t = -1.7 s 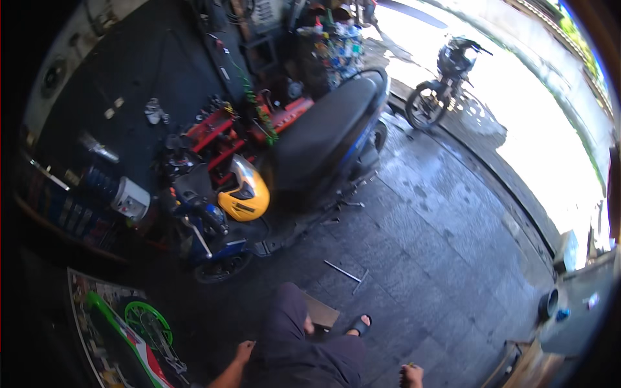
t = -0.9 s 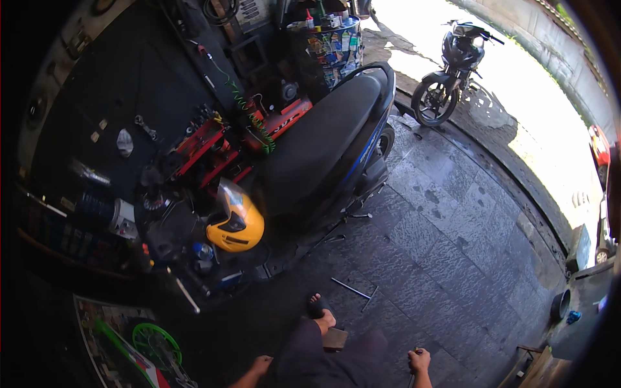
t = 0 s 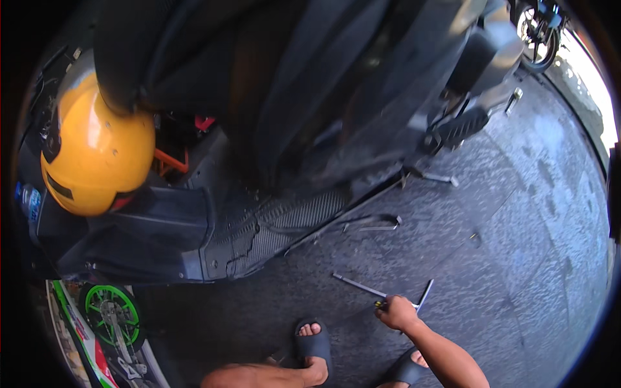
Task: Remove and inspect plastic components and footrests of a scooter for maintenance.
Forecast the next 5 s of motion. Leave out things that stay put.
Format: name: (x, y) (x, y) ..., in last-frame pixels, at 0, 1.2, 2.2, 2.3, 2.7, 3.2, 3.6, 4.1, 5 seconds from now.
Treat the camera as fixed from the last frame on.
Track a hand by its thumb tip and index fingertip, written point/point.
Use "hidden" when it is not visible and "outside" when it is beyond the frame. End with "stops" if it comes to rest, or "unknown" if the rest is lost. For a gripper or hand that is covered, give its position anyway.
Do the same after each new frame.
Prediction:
pair of red and yellow screwdrivers: (380, 305) (372, 327) stops
black plastic side skirt panel: (354, 206) (354, 206) (370, 213) (365, 213) (362, 210) (335, 215) (323, 218) (336, 228) (366, 226)
small black wired kickstand switch: hidden hidden (304, 227) (304, 227) (303, 225) (281, 227) (280, 235) (279, 244) (293, 246)
left hand: outside/(327, 384) (315, 260)/(295, 231) (295, 251)/(290, 233) (292, 241)/(279, 220) (296, 239)/(280, 220) (285, 236)/(271, 225) (291, 243)/(297, 248) (275, 243)/(265, 235) (333, 252)/(329, 237)
right hand: (380, 311)/(386, 305) (356, 247)/(367, 233) (335, 242)/(340, 246) (334, 243)/(339, 246) (331, 248)/(338, 255) (328, 262)/(337, 262) (326, 273)/(333, 262) (328, 269)/(337, 262) (350, 242)/(350, 249)

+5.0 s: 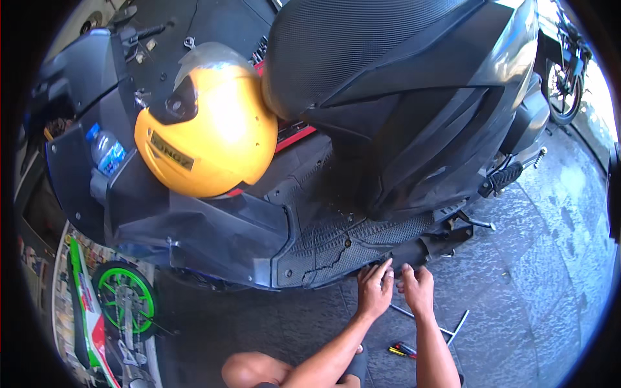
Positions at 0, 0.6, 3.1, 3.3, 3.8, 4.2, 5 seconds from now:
black plastic side skirt panel: (429, 248) (416, 248) (416, 248) (416, 248) (423, 250) (422, 248) (418, 238)
left hand: (391, 273)/(389, 261) (372, 362)/(365, 357) (359, 294)/(360, 286) (367, 279)/(366, 263) (363, 270)/(365, 254) (360, 270)/(363, 253) (366, 269)/(366, 262)
right hand: (406, 266)/(403, 274) (410, 350)/(415, 340) (395, 300)/(405, 294) (391, 266)/(398, 267) (392, 272)/(389, 270) (390, 272)/(387, 272) (393, 277)/(394, 264)

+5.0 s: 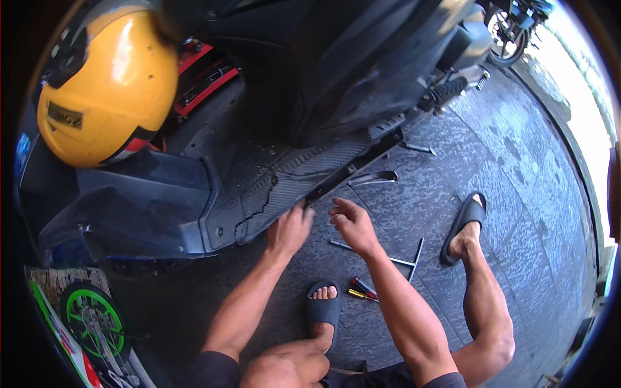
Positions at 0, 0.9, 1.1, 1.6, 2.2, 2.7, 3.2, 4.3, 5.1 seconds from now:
black plastic side skirt panel: (356, 167) (357, 166) (357, 165) (358, 166) (370, 173) (369, 167) (368, 167) (368, 168) (364, 172)
left hand: (305, 209)/(303, 202) (302, 212)/(299, 206) (303, 232)/(304, 226) (303, 213)/(315, 207) (311, 215)/(320, 207) (316, 210)/(327, 206) (309, 206)/(325, 203) (311, 212)/(329, 209) (304, 216)/(316, 212)
right hand: (336, 213)/(334, 200) (314, 208)/(317, 207) (313, 211)/(316, 212) (311, 210)/(317, 209) (319, 215)/(320, 206) (316, 213)/(325, 207) (317, 210)/(324, 211) (314, 216)/(321, 213) (313, 214)/(318, 217)

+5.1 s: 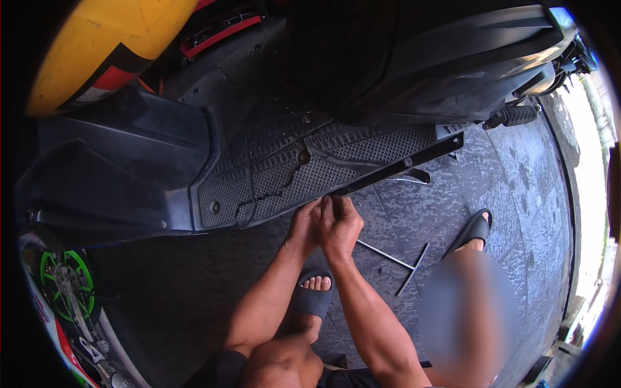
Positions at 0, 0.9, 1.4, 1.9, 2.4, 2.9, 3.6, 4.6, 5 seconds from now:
metal side kickstand: (409, 176) (409, 176) (409, 176) (409, 176) (409, 176) (409, 176) (409, 176) (363, 196) (331, 197)
left hand: (315, 198)/(329, 195) (315, 191)/(327, 201) (320, 199)/(325, 208) (340, 260)/(340, 268) (326, 209)/(334, 208) (310, 196)/(324, 198) (337, 201)/(343, 216) (350, 203)/(359, 215) (354, 198)/(365, 211)
right hand: (329, 199)/(333, 203) (327, 197)/(319, 209) (326, 198)/(321, 219) (342, 268)/(337, 275) (353, 254)/(357, 259) (347, 188)/(349, 190) (418, 184)/(402, 178) (366, 206)/(375, 199) (342, 218)/(344, 213)

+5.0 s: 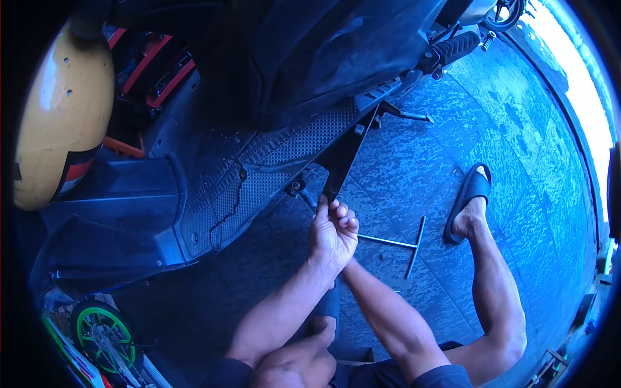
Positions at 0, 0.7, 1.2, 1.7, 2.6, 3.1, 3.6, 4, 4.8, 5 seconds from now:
black plastic side skirt panel: (347, 155) (346, 164) (364, 157) (358, 159) (357, 144) (362, 151) (362, 156) (363, 152) (351, 153) (351, 153)
metal side kickstand: (309, 199) (318, 218) stops
small black wired kickstand switch: hidden hidden hidden (297, 210) (283, 198) (279, 208) (279, 206) hidden hidden hidden
left hand: (322, 195)/(334, 204) (320, 194)/(335, 204) (330, 200)/(344, 211) (319, 230)/(328, 242) (278, 201)/(277, 189) (289, 208)/(277, 193) (290, 199)/(280, 186) (289, 200)/(282, 184) (295, 193)/(280, 180) (288, 194)/(288, 181)
right hand: (328, 215)/(329, 210) (319, 199)/(304, 195) (338, 184)/(334, 189) (342, 178)/(338, 189) (314, 182)/(309, 163) (310, 170)/(307, 166) (313, 165)/(313, 165) (316, 165)/(315, 166) (396, 247)/(396, 243) (398, 245)/(400, 243)

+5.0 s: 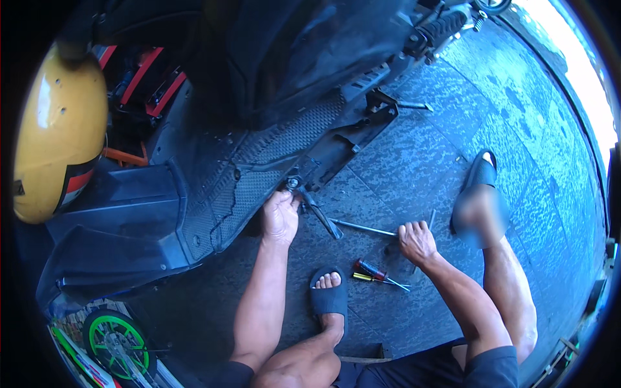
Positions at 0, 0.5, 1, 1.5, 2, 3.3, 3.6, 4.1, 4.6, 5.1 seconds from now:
metal T-handle socket wrench: (383, 232) (392, 264) (348, 266) (330, 261) (318, 264) (339, 270) (325, 275) (319, 266) (323, 272) (322, 272)
left hand: (287, 192)/(286, 178) (269, 172)/(284, 164) (266, 169)/(279, 157) (268, 169)/(283, 156) (268, 170)/(282, 157) (376, 265)/(400, 288) (372, 257)/(388, 277) (351, 249)/(369, 272) (368, 250)/(381, 264) (360, 249)/(373, 262)
right hand: (404, 236)/(406, 235) (402, 303)/(416, 275) (377, 310)/(367, 309) (358, 302)/(348, 302) (349, 302)/(340, 301) (405, 332)/(403, 313) (377, 347)/(350, 329) (369, 359)/(368, 343) (396, 319)/(379, 309) (388, 312)/(367, 280)

